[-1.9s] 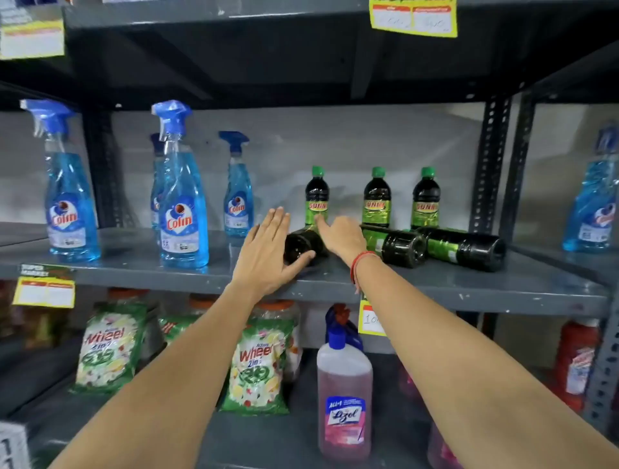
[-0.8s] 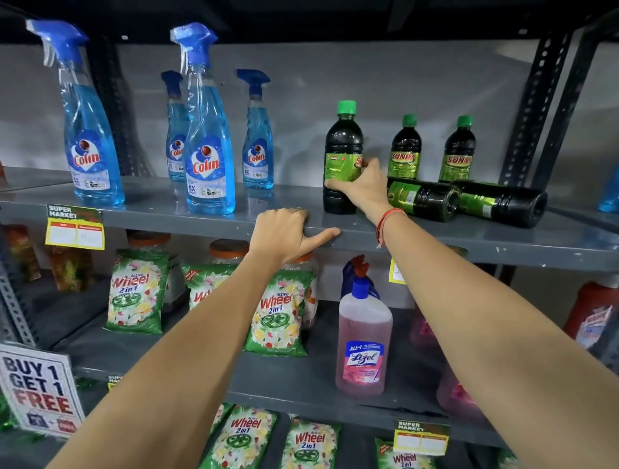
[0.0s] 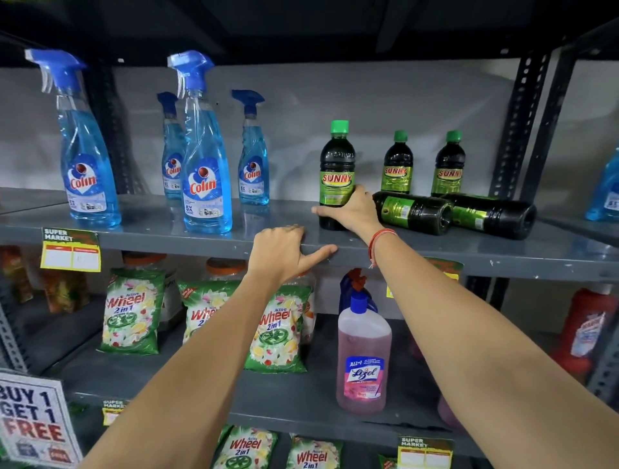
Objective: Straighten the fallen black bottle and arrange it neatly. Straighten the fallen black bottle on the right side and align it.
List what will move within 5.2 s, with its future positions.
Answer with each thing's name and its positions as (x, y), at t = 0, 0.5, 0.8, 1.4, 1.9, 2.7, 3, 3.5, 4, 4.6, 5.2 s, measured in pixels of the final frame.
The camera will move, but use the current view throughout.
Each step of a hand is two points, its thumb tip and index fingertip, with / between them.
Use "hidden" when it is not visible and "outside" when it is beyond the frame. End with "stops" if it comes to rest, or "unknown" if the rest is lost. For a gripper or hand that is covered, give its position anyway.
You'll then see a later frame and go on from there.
black Sunny bottle with green cap: (409, 212) (409, 212) (409, 212) (409, 212) (399, 211) (400, 176) (405, 178) (406, 179) (405, 179) (404, 180) (411, 180)
left hand: (335, 246)/(299, 248) (335, 246)/(298, 248) (335, 246)/(298, 246) (334, 246)/(297, 245) (346, 233)/(331, 217) (407, 240)/(384, 246) (407, 241)/(383, 245) (410, 242)/(384, 244) (413, 243)/(385, 245) (417, 246)/(386, 242) (417, 248)/(383, 245)
right hand: (309, 208)/(344, 194) (315, 203)/(336, 195) (311, 208)/(334, 198) (307, 210)/(339, 197) (379, 178)/(402, 173) (383, 187)/(407, 184) (391, 198)/(408, 190) (390, 205)/(410, 194) (384, 205)/(410, 189) (390, 212)/(401, 199) (392, 211)/(407, 201)

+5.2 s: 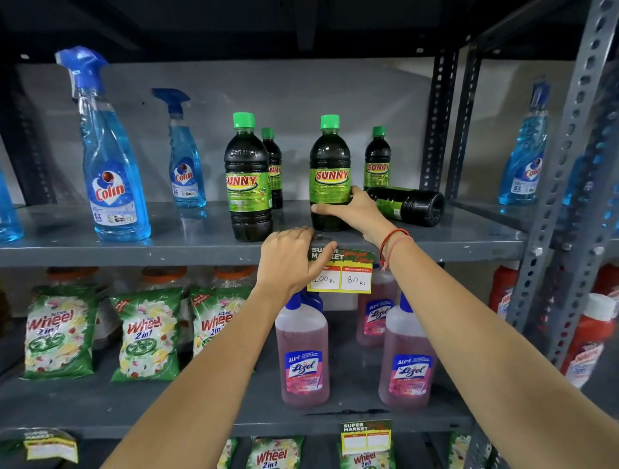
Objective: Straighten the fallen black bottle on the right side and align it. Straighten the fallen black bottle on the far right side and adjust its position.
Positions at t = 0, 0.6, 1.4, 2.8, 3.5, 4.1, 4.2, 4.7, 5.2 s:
black Sunny bottle with green cap: (402, 205) (402, 205) (402, 205) (410, 173) (407, 174) (416, 178) (420, 178) (419, 178) (414, 178)
left hand: (332, 241)/(307, 240) (335, 242)/(308, 243) (415, 234)/(386, 246) (421, 234)/(390, 247) (422, 234)/(389, 241) (421, 235)/(389, 245) (420, 232)/(389, 238) (424, 233)/(405, 209) (421, 231)/(402, 211)
right hand: (312, 207)/(329, 196) (311, 214)/(323, 198) (387, 216)/(404, 199) (389, 197)/(420, 174) (388, 199)/(407, 185) (394, 203)/(421, 184) (396, 205)/(421, 187) (425, 212)/(420, 199) (420, 213)/(423, 198)

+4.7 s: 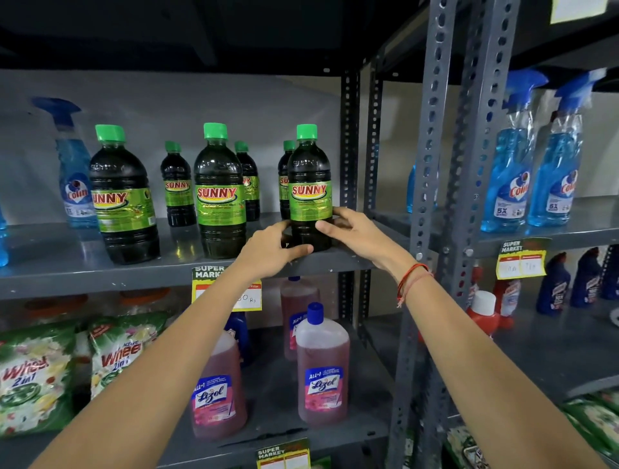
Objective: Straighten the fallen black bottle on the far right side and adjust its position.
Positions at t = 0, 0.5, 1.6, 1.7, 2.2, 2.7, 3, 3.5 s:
left hand: (314, 244)/(301, 221) (311, 242)/(298, 224) (233, 250)/(211, 205) (237, 249)/(212, 206) (233, 250)/(212, 208) (123, 243)/(85, 198) (132, 252)/(133, 224) (132, 257)/(127, 223)
right hand: (313, 224)/(315, 211) (307, 225)/(318, 210) (218, 229)/(233, 210) (223, 228)/(236, 210) (228, 229)/(239, 210) (137, 225)/(161, 204) (96, 234)/(146, 204) (105, 234)/(139, 212)

